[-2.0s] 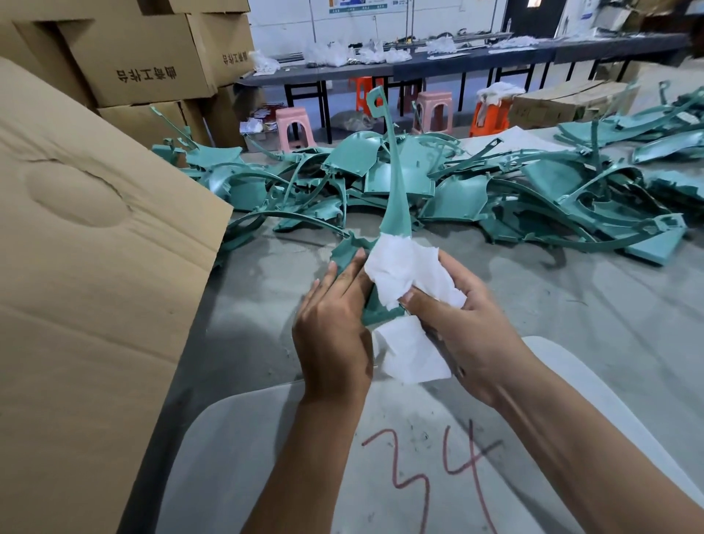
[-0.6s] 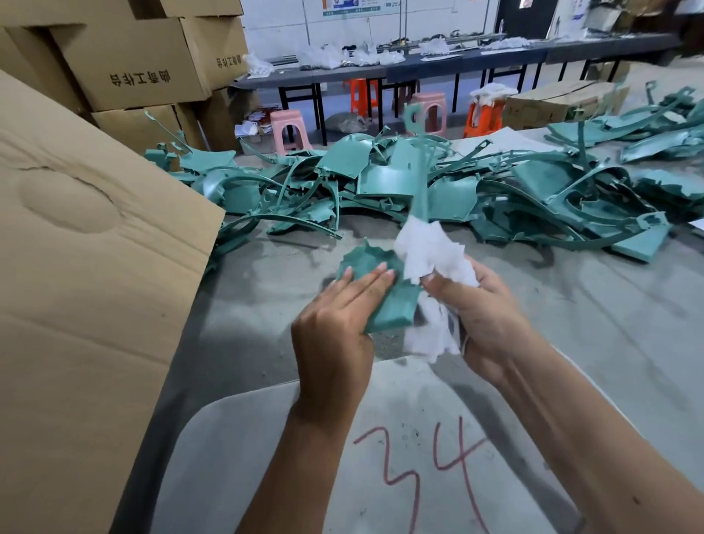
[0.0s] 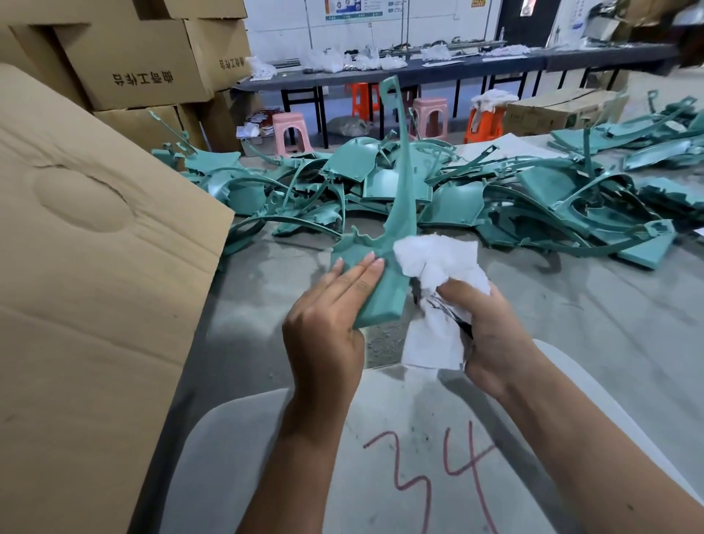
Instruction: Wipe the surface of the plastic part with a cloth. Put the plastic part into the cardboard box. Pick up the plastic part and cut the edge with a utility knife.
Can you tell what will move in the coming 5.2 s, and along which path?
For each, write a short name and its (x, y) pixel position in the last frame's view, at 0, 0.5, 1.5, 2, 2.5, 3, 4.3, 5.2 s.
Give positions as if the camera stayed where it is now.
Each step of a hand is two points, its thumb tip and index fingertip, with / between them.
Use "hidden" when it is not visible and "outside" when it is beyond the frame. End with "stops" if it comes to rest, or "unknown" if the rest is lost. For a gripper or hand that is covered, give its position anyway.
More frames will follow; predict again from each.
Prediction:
teal plastic part with long curved arm: (382, 270) (437, 280) outside outside outside hidden hidden hidden
white cloth: (440, 286) (521, 268) (543, 279) stops
orange utility knife: hidden (463, 324) (463, 324) (463, 324) (463, 324) hidden (478, 245) (358, 306)
teal plastic part with long curved arm: hidden hidden hidden hidden hidden hidden (306, 269) (339, 272)
left hand: (335, 313)/(370, 256) (383, 312)/(420, 280) outside unknown
right hand: (424, 295)/(411, 269) (510, 255)/(519, 258) (302, 244)/(265, 274) outside (48, 159)/(15, 163) (336, 235)/(327, 236) (487, 267)/(482, 254) (383, 312)/(390, 316)

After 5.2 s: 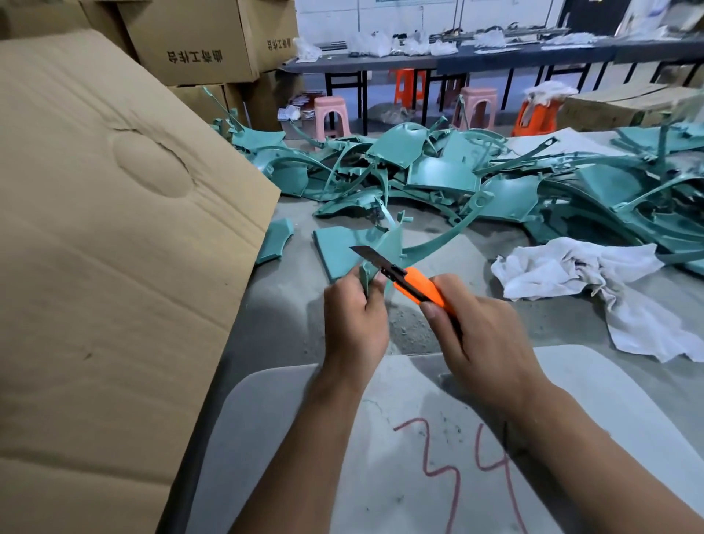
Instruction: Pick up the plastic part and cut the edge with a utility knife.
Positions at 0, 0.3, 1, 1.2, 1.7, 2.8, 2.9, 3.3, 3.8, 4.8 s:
orange utility knife: (416, 285) (445, 262) (452, 265) (452, 271) (507, 251) (465, 278) (470, 282) (454, 296) (447, 297) (446, 301)
teal plastic part with long curved arm: (382, 255) (391, 259) (388, 262) (391, 262) (387, 246) (378, 279) (375, 279) (354, 290) (359, 300) (339, 293)
left hand: (376, 271)/(380, 278) (386, 268)/(393, 268) (363, 283)/(384, 247) (363, 283)/(387, 246) (373, 260)/(386, 257) (362, 275)/(373, 271) (362, 275)/(371, 272) (338, 278)/(342, 285) (340, 274)/(343, 289) (320, 256)/(318, 281)
right hand: (428, 298)/(433, 304) (451, 281)/(463, 296) (458, 279)/(465, 299) (458, 285)/(462, 302) (506, 264)/(506, 282) (466, 291)/(471, 310) (472, 294)/(476, 310) (462, 308)/(468, 325) (453, 308)/(460, 318) (450, 305)/(456, 313)

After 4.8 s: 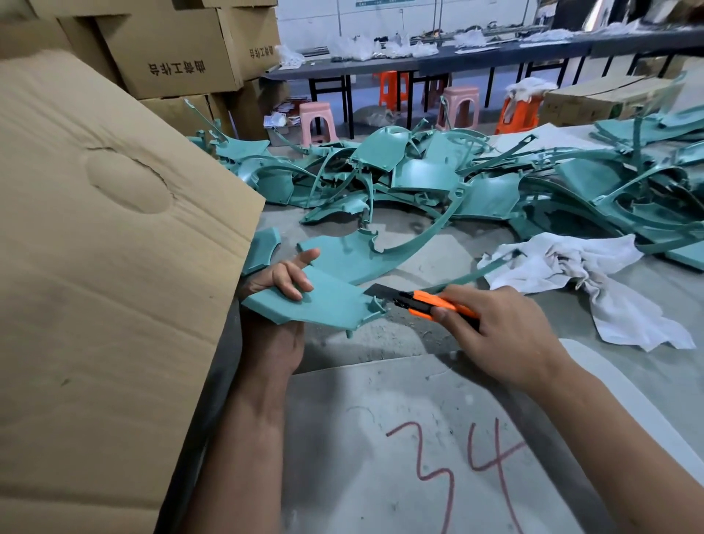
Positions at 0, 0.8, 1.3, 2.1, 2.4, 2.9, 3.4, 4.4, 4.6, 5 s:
orange utility knife: (428, 305) (462, 283) (446, 292) (447, 289) (439, 296) (440, 297) (460, 291) (458, 283) (418, 302) (477, 276)
teal plastic part with long curved arm: (324, 302) (355, 310) (360, 311) (363, 312) (357, 312) (369, 315) (372, 318) (316, 298) (315, 299) (309, 302)
left hand: (304, 265)/(303, 290) (314, 295)/(329, 302) (319, 291)/(333, 304) (325, 298)/(338, 307) (317, 295)/(331, 306) (328, 300)/(341, 309) (335, 295)/(344, 310) (256, 306)/(243, 273) (258, 307)/(241, 267) (255, 308)/(239, 273)
right hand: (436, 307)/(443, 314) (468, 287)/(480, 299) (450, 292)/(460, 300) (453, 297)/(441, 277) (451, 298)/(433, 275) (456, 299)/(434, 275) (466, 295)/(452, 270) (467, 297)/(455, 264) (435, 315)/(417, 284) (491, 295)/(476, 259)

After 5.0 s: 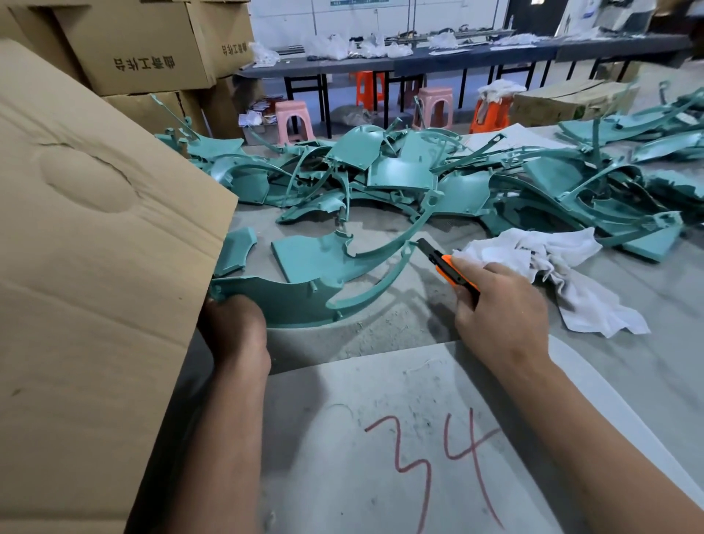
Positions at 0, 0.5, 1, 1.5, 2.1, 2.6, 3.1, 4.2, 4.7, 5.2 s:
orange utility knife: (451, 271) (454, 274) (472, 266) (401, 288) (383, 305) (509, 242) (383, 307) (445, 266) (482, 241) (467, 257)
teal plastic part with long curved arm: (286, 302) (285, 304) (296, 286) (316, 268) (337, 268) (345, 267) (334, 267) (329, 253) (337, 254) (393, 270)
left hand: (229, 309)/(212, 274) (223, 311)/(204, 286) (281, 298)/(276, 277) (309, 271)/(313, 270) (328, 276)/(331, 274) (330, 276)/(341, 269) (321, 273)/(328, 266) (321, 263)/(311, 242) (329, 264)/(322, 249) (357, 282)/(359, 262)
right hand: (465, 289)/(449, 254) (465, 280)/(453, 259) (478, 271)/(479, 248) (399, 293)/(409, 304) (386, 308)/(405, 319) (509, 250)/(519, 274) (386, 309)/(402, 316) (440, 269)/(449, 288) (467, 247)/(462, 269) (440, 274)/(447, 273)

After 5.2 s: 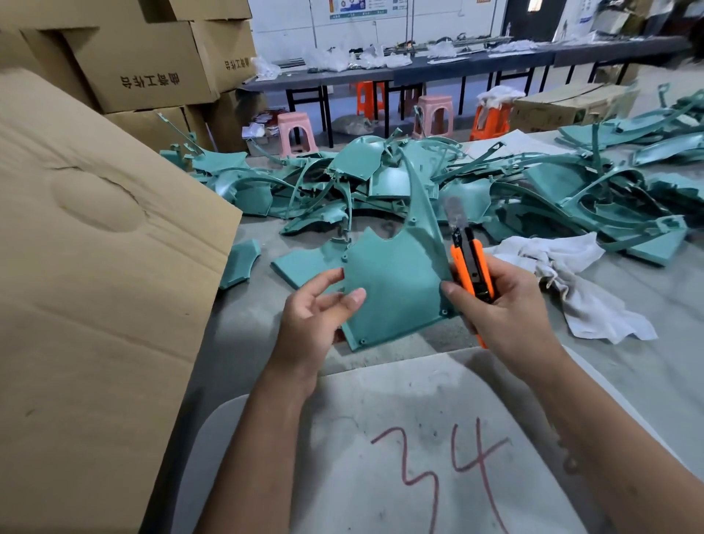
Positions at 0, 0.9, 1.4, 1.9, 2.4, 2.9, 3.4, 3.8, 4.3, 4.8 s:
orange utility knife: (470, 266) (473, 260) (480, 259) (482, 260) (489, 260) (473, 275) (454, 279) (466, 288) (400, 298) (423, 277)
teal plastic part with long curved arm: (396, 281) (359, 250) (352, 249) (364, 253) (360, 255) (390, 275) (378, 273) (392, 255) (379, 269) (375, 279)
left hand: (361, 293)/(362, 274) (339, 275)/(338, 263) (326, 276)/(330, 263) (335, 281)/(336, 266) (333, 283)/(335, 269) (363, 288)/(364, 286) (335, 264)/(332, 262) (376, 280)/(364, 261) (363, 296)/(355, 315) (366, 285)/(361, 300)
right hand: (443, 284)/(450, 283) (466, 261)/(482, 287) (471, 260)/(488, 287) (475, 258)/(489, 285) (479, 257)/(497, 292) (436, 291)/(449, 299) (420, 296)/(434, 303) (426, 287)/(436, 291) (394, 302)/(426, 323) (416, 279)/(448, 306)

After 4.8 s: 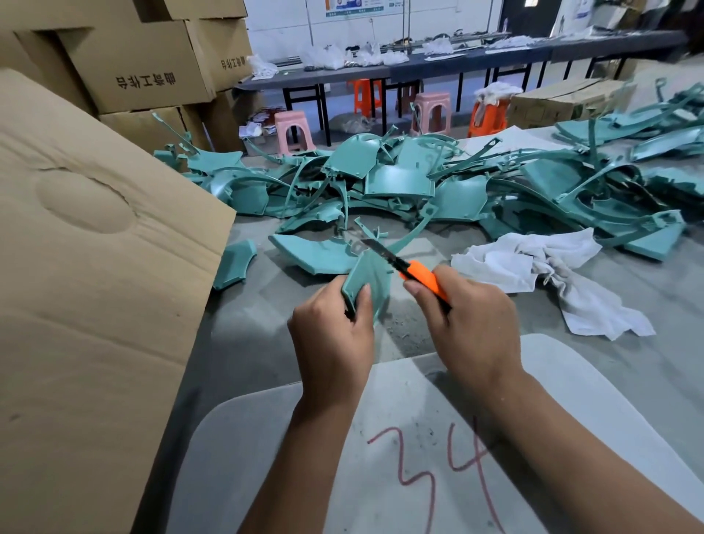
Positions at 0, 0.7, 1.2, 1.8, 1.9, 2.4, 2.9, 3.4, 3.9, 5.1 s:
orange utility knife: (418, 275) (416, 282) (422, 283) (468, 260) (444, 271) (431, 292) (438, 285) (490, 263) (444, 285) (430, 279)
teal plastic part with long curved arm: (370, 277) (368, 279) (362, 265) (359, 275) (359, 280) (354, 289) (361, 292) (341, 292) (352, 307) (326, 281)
left hand: (361, 284)/(356, 299) (359, 282)/(355, 291) (327, 296)/(345, 265) (315, 304)/(346, 272) (311, 308)/(345, 277) (319, 290)/(336, 296) (328, 297)/(346, 297) (300, 299)/(321, 298) (311, 305)/(332, 305) (279, 297)/(287, 290)
right hand: (410, 277)/(443, 304) (408, 281)/(442, 308) (411, 285)/(440, 313) (458, 261)/(479, 298) (435, 273)/(457, 304) (424, 296)/(452, 316) (431, 288)/(460, 312) (493, 272)/(498, 254) (451, 293)/(444, 282) (424, 283)/(430, 297)

